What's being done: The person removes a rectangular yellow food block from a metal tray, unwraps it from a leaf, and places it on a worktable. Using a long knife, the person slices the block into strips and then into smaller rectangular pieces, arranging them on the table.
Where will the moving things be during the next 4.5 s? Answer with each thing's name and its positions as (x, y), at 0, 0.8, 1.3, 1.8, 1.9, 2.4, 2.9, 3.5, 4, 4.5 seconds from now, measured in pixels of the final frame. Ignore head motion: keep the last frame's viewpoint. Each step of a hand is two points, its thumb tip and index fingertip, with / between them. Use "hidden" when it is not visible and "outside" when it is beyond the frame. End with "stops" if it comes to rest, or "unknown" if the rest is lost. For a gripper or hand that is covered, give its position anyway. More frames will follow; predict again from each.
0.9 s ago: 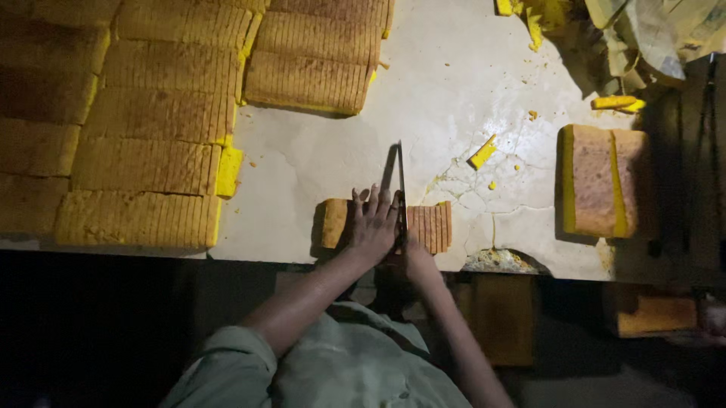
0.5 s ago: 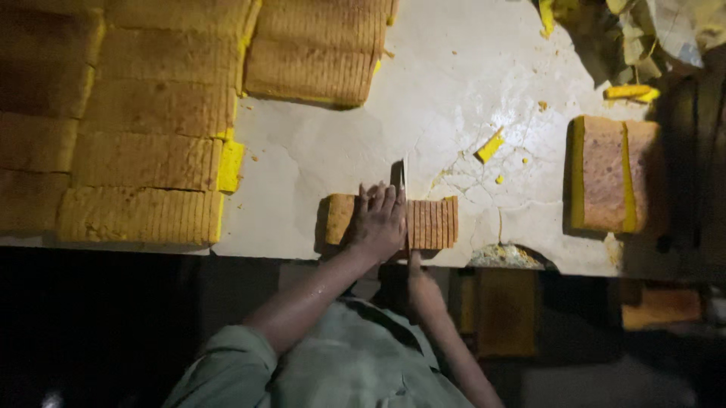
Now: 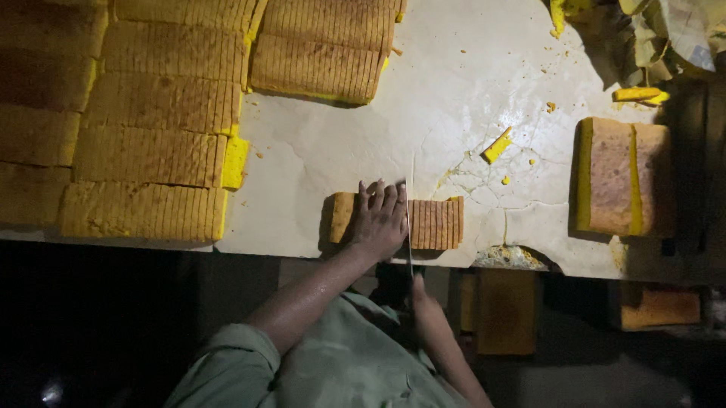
long knife: (410, 240) (407, 204) (401, 218) (402, 254) (402, 249) (402, 240) (398, 194) (395, 195) (392, 197) (388, 211)
yellow cake strip with brown crust: (397, 221) (400, 221) (404, 216) (406, 226) (408, 227) (409, 229) (413, 225) (415, 225) (414, 231) (413, 222)
left hand: (404, 218)/(400, 186) (399, 214)/(394, 182) (398, 215)/(393, 182) (393, 220)/(390, 187) (396, 221)/(392, 189) (392, 225)/(390, 193) (390, 224)/(390, 192) (386, 221)/(386, 190) (381, 216)/(383, 191) (380, 217)/(378, 185)
right hand: (406, 310)/(420, 273) (409, 261)/(414, 239) (395, 281)/(410, 263) (407, 314)/(410, 290) (402, 313)/(406, 284) (406, 299)/(412, 272) (391, 266)/(398, 249) (391, 261)/(400, 243) (397, 235)/(388, 244) (382, 281)/(397, 246)

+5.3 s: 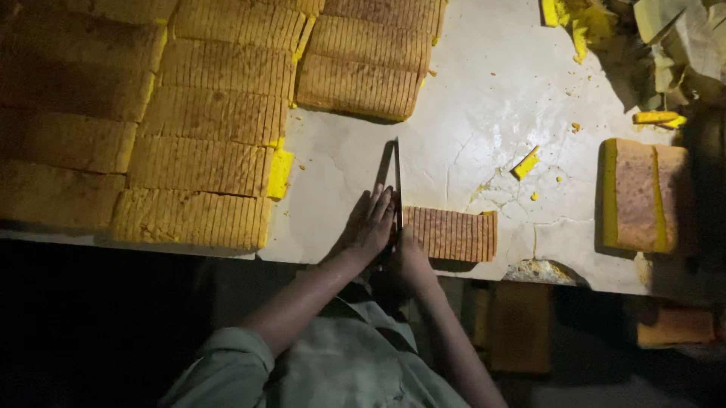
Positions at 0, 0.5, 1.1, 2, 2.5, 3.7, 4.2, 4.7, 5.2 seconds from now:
long knife: (399, 193) (395, 199) (395, 205) (393, 210) (395, 197) (439, 218) (525, 236) (514, 205) (497, 195)
yellow cake strip with brown crust: (434, 232) (432, 229) (438, 229) (442, 231) (441, 230) (439, 251) (439, 251) (439, 251) (422, 243)
left hand: (394, 218)/(392, 193) (388, 218)/(388, 187) (385, 219)/(386, 191) (382, 220)/(385, 192) (380, 220)/(373, 187) (369, 244)/(366, 218) (384, 176)/(362, 163) (471, 235)/(454, 206) (415, 271)/(391, 228)
right hand: (386, 265)/(405, 245) (382, 266)/(399, 242) (387, 265)/(401, 246) (368, 288)/(392, 254) (376, 263)/(396, 238) (426, 290)/(436, 276) (522, 281)/(527, 277) (529, 253)/(531, 240) (517, 245)/(517, 230)

